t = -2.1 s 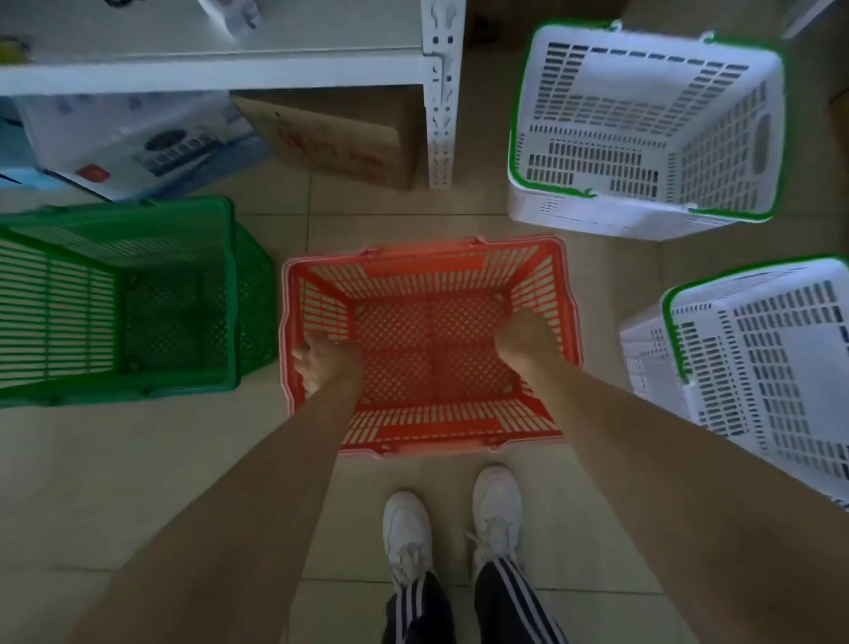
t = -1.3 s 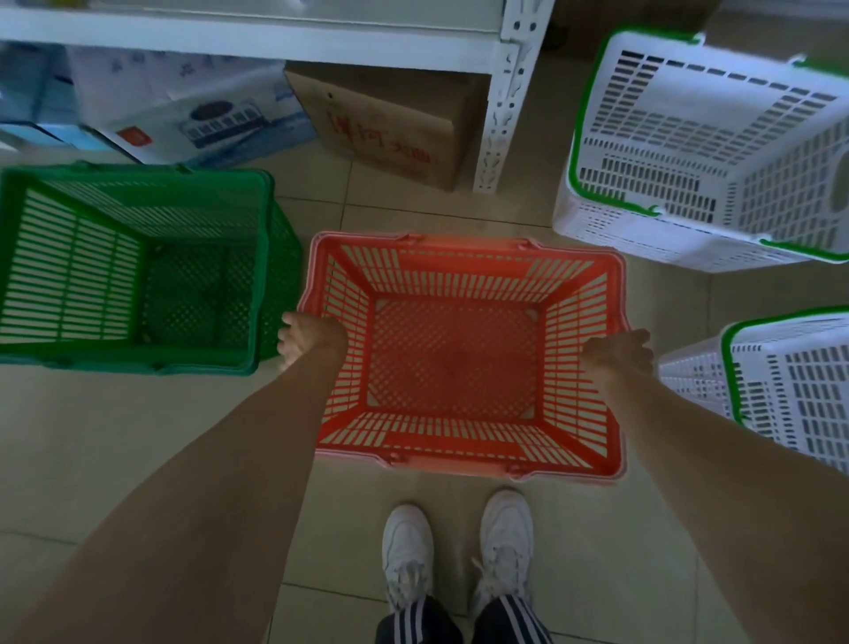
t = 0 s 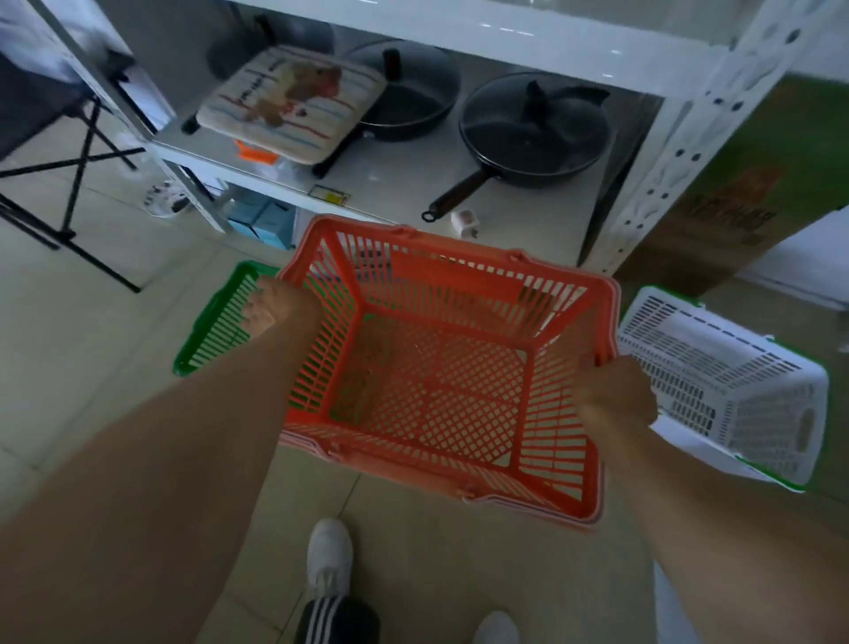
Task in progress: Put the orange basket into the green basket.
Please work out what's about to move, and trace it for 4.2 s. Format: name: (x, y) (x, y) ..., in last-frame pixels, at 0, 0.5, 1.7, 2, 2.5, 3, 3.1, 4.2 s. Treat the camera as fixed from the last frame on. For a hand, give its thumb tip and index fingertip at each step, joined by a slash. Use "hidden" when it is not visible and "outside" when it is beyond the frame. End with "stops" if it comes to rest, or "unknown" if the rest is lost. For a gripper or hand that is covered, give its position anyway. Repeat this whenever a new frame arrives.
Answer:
orange plastic basket: (438, 376) (297, 335) (290, 338) (294, 345) (298, 347) (314, 355) (325, 358) (465, 403)
green plastic basket: (245, 325) (245, 325) (245, 325) (245, 325) (245, 325) (314, 360) (325, 362) (463, 407)
left hand: (288, 297)/(266, 294) (148, 273)/(131, 268) (201, 293)/(187, 292) (215, 303)/(200, 300) (212, 299)/(210, 310) (219, 308)/(222, 335) (231, 309)/(233, 336) (378, 335)/(366, 358)
right hand: (592, 344)/(607, 375) (424, 292)/(439, 320) (381, 336)/(395, 348) (384, 350)/(396, 357) (385, 347)/(406, 360) (405, 341)/(413, 364) (419, 345)/(427, 368) (579, 415)/(577, 444)

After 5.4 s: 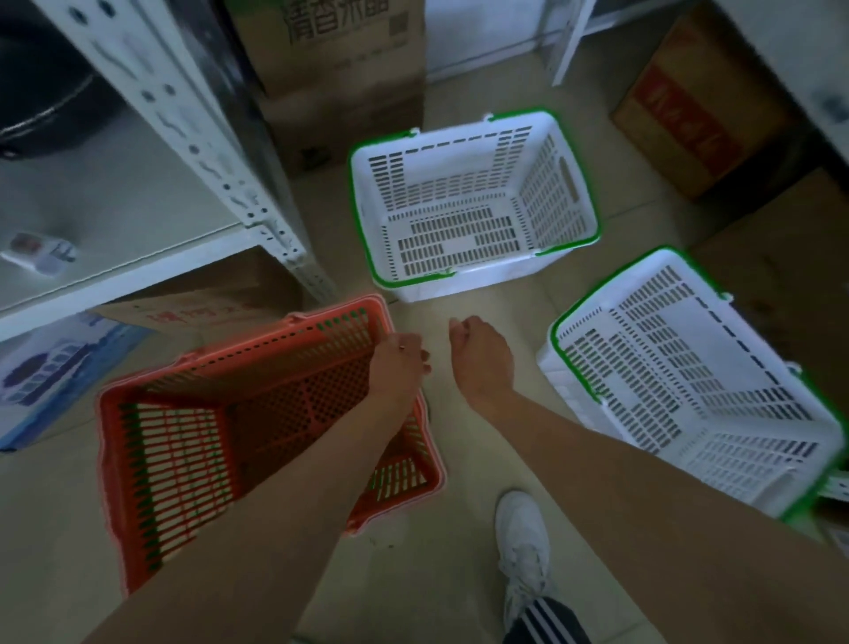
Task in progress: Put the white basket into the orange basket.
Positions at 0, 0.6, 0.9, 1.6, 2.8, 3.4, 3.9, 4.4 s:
white basket with green handles: (683, 385) (683, 385) (683, 385) (637, 386) (641, 370) (626, 306) (435, 305) (282, 400)
left hand: (415, 338)/(427, 345) (643, 346)/(614, 367) (668, 340)/(629, 360) (641, 283)/(601, 263) (609, 245)/(562, 256) (522, 137)/(473, 202) (98, 212)/(120, 263) outside
right hand: (459, 318)/(461, 342) (688, 382)/(662, 401) (785, 427)/(748, 442) (802, 472)/(808, 496) outside outside (784, 189)/(792, 236) (440, 261)/(463, 292)

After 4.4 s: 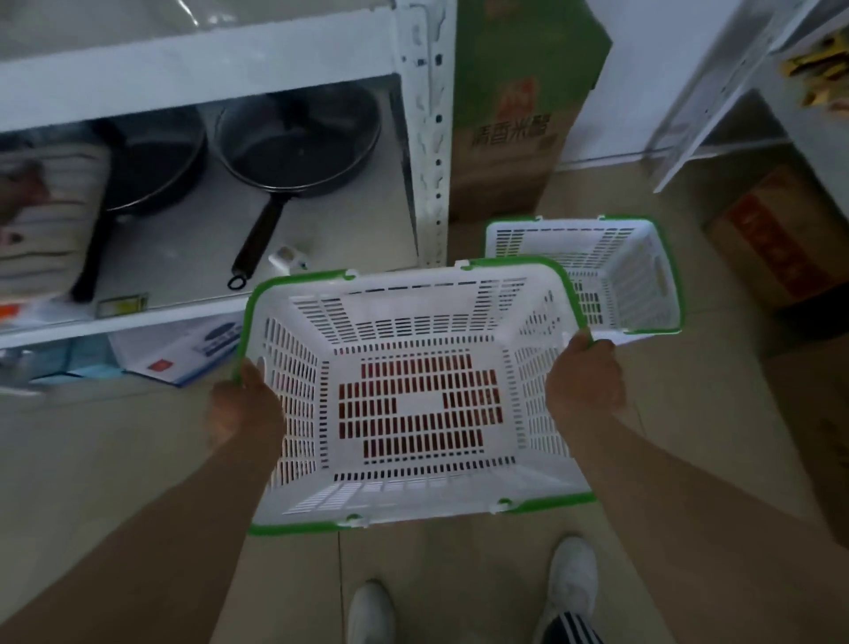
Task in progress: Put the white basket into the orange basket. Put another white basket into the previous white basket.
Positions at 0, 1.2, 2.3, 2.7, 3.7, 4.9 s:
white basket with green handles: (418, 396) (405, 429) (397, 440) stops
left hand: (238, 357)/(248, 393) (270, 414)/(283, 442) (480, 371)/(490, 389) (542, 320)/(556, 333) (498, 258)/(468, 271) (491, 268)/(470, 262)
right hand: (594, 329)/(596, 351) (515, 387)/(515, 397) (563, 354)/(563, 368) (639, 310)/(634, 330) (673, 264)/(689, 275) (693, 253)/(694, 276)

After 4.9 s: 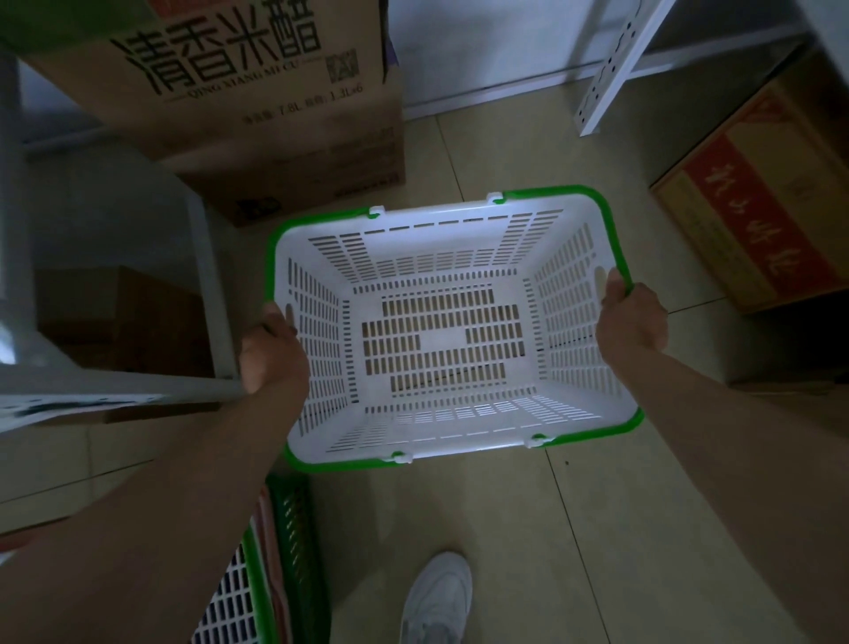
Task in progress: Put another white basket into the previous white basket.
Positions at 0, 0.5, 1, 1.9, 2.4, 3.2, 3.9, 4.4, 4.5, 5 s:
white basket with green handles: (444, 332) (473, 330) (525, 351) outside outside outside outside outside outside outside
left hand: (270, 330)/(237, 318) (257, 297)/(250, 310) (182, 225)/(196, 269) unknown
right hand: (620, 269)/(624, 302) (695, 295)/(743, 262) outside outside outside outside (246, 637)/(295, 642) (227, 637)/(283, 624) (220, 631)/(289, 611) (249, 614)/(271, 642)

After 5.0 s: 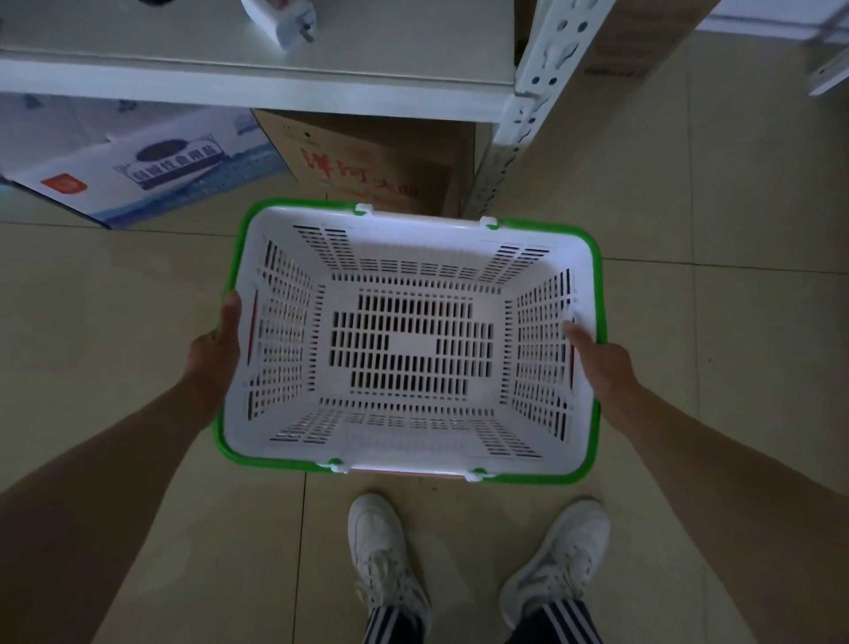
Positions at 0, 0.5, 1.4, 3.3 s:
white basket with green handles: (411, 343) (429, 350) (713, 327) (715, 107)
left hand: (234, 294)/(255, 343) (255, 298)/(275, 344) (536, 240)/(537, 303) (579, 46)/(543, 89)
right hand: (565, 325)/(564, 355) (583, 326)/(587, 364) outside outside

